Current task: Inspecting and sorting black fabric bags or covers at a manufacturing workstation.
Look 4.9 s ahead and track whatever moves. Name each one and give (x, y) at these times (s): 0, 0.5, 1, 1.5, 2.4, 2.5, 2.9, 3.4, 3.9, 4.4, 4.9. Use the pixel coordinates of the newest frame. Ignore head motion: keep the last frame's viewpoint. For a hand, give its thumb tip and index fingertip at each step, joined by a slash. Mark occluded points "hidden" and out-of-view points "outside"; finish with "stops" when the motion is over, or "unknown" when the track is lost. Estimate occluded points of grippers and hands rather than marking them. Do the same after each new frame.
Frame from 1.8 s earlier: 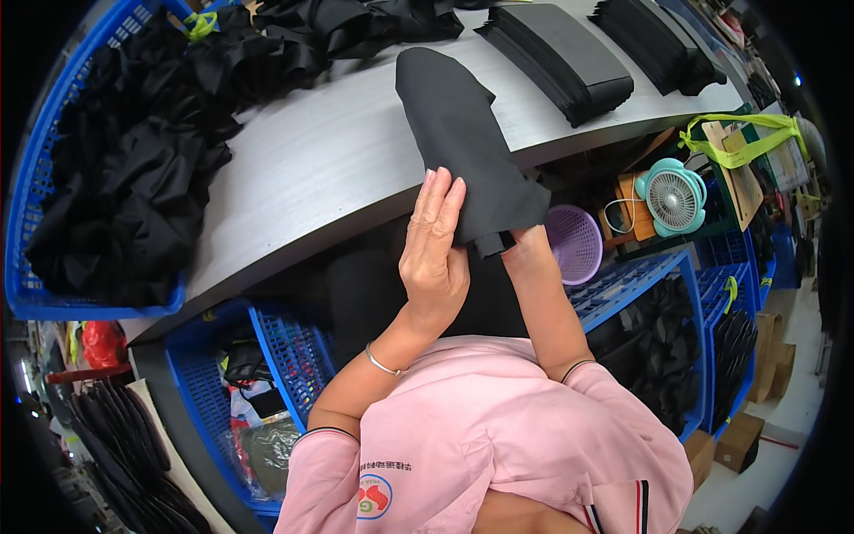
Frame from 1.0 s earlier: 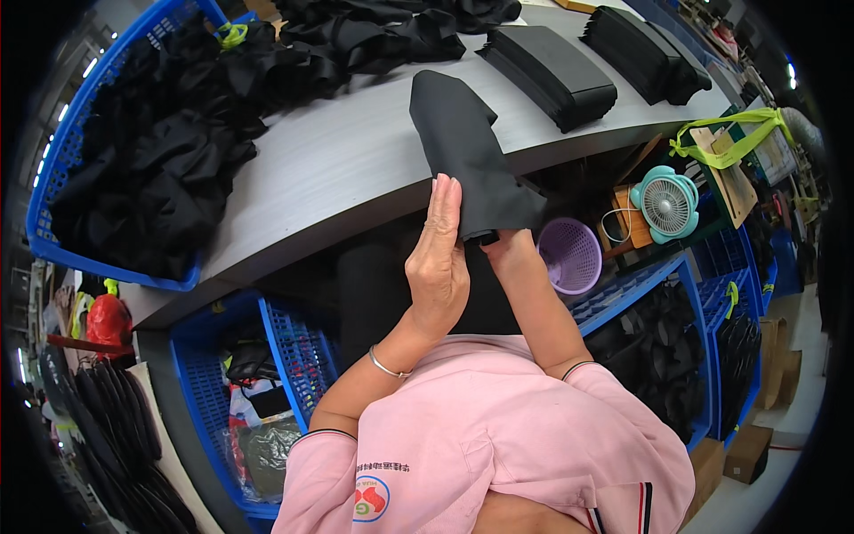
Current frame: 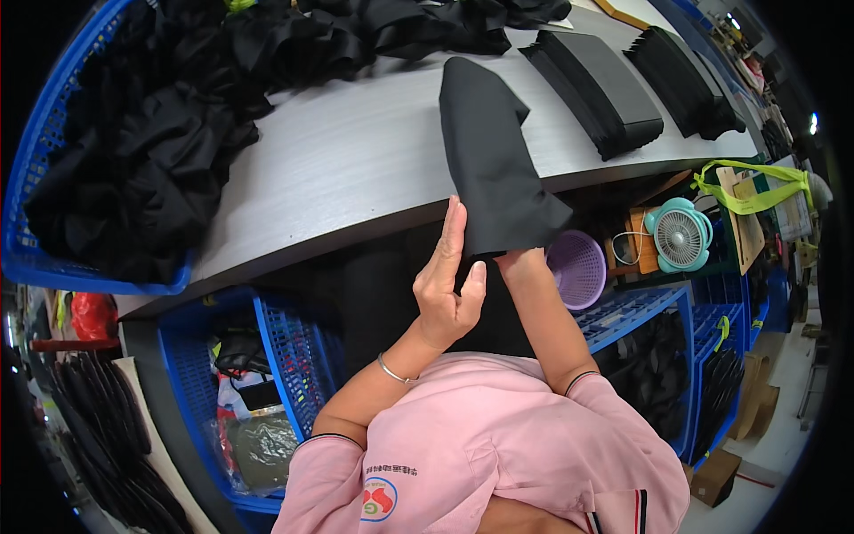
black fabric bag with strap loop: (496, 160) (480, 148) (495, 142) (469, 153) (437, 215) (430, 212) (458, 243) (474, 245) (469, 254) (480, 248) (463, 247)
left hand: (466, 255)/(460, 204) (429, 228)/(434, 210) (478, 244)/(488, 249) (467, 255)/(476, 255) (408, 218)/(423, 216) (408, 221)/(422, 217) (423, 251)/(441, 250) (450, 248)/(437, 219) (451, 258)/(446, 235) (453, 264)/(450, 249) (442, 251)/(441, 236)
right hand: (503, 183)/(485, 166) (466, 215)/(461, 198) (463, 237)/(461, 215) (449, 221)/(455, 217) (486, 301)/(476, 291) (522, 241)/(521, 230) (498, 234)/(503, 248) (504, 248)/(518, 245) (497, 248)/(495, 238) (505, 244)/(503, 236) (512, 225)/(504, 228)

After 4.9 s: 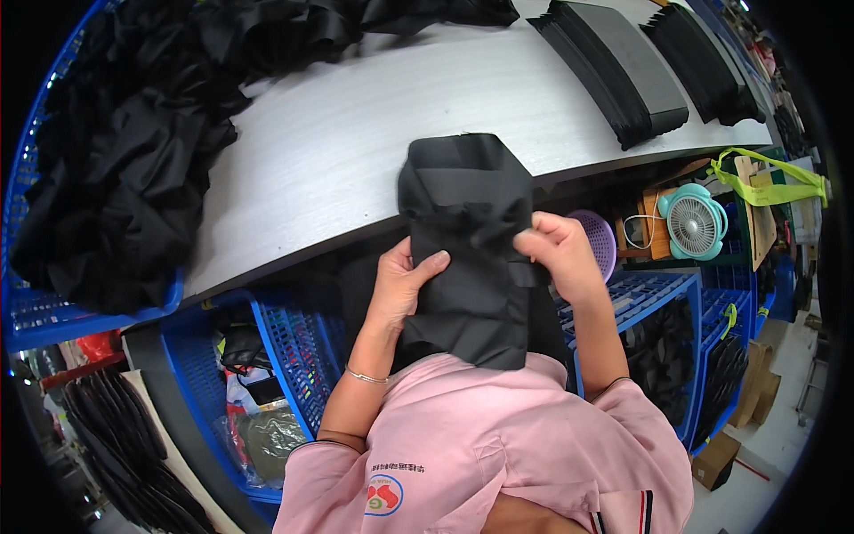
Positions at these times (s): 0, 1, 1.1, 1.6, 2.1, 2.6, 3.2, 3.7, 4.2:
black fabric bag with strap loop: (468, 250) (465, 232) (465, 231) (473, 233) (470, 204) (461, 176) (437, 165) (444, 171) (452, 190)
left hand: (445, 253)/(443, 235) (468, 264)/(455, 240) (465, 261)/(455, 239) (451, 259)/(452, 239) (440, 242)/(445, 228) (415, 181)/(409, 148) (471, 167)/(471, 113) (480, 179)/(481, 119) (476, 202)/(476, 157)
right hand: (523, 229)/(514, 230) (500, 247)/(515, 251) (504, 240)/(517, 245) (500, 237)/(508, 240) (502, 203)/(511, 214) (489, 195)/(488, 207) (495, 196)/(502, 180) (527, 252)/(533, 259) (494, 247)/(494, 229)

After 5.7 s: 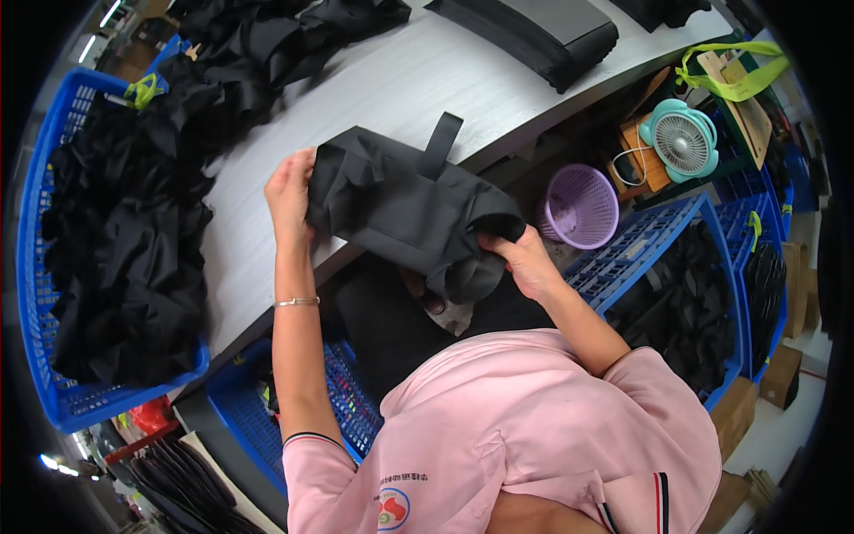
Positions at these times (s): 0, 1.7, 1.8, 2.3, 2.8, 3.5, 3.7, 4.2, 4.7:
black fabric bag with strap loop: hidden hidden hidden hidden (518, 255) (493, 262) (496, 262) (484, 262) (497, 261)
left hand: (300, 154)/(309, 152) (334, 197)/(332, 186) (333, 200)/(330, 188) (344, 198)/(342, 184) (503, 257)/(497, 234) (460, 268)/(468, 251) (461, 266)/(471, 248) (481, 269)/(477, 255) (476, 265)/(482, 247)
right hand: (483, 235)/(477, 229) (645, 295)/(651, 289) (640, 288)/(650, 273) (625, 308)/(632, 302) (510, 325)/(505, 313) (539, 262)/(536, 254) (533, 280)/(520, 267) (518, 255)/(517, 242) (525, 261)/(520, 244)

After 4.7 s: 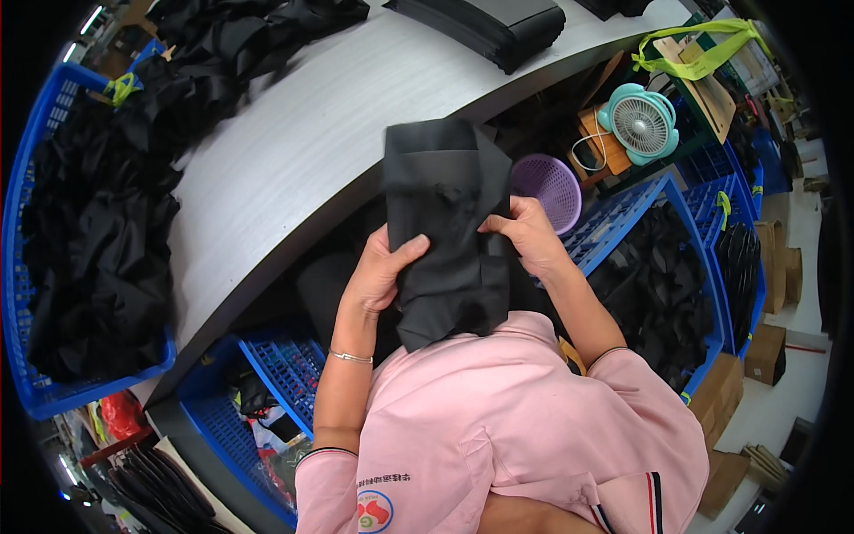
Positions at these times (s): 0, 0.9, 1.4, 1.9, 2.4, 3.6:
black fabric bag with strap loop: (447, 234) (430, 216) (598, 244) (597, 250) (533, 239) (511, 235)
left hand: (426, 237)/(432, 221) (413, 214)/(417, 201) (514, 242)/(517, 198) unknown
right hand: (475, 231)/(470, 216) (513, 228)/(509, 178) (626, 260)/(624, 258) (629, 263)/(627, 262) (573, 250)/(564, 235) (554, 226)/(554, 199)

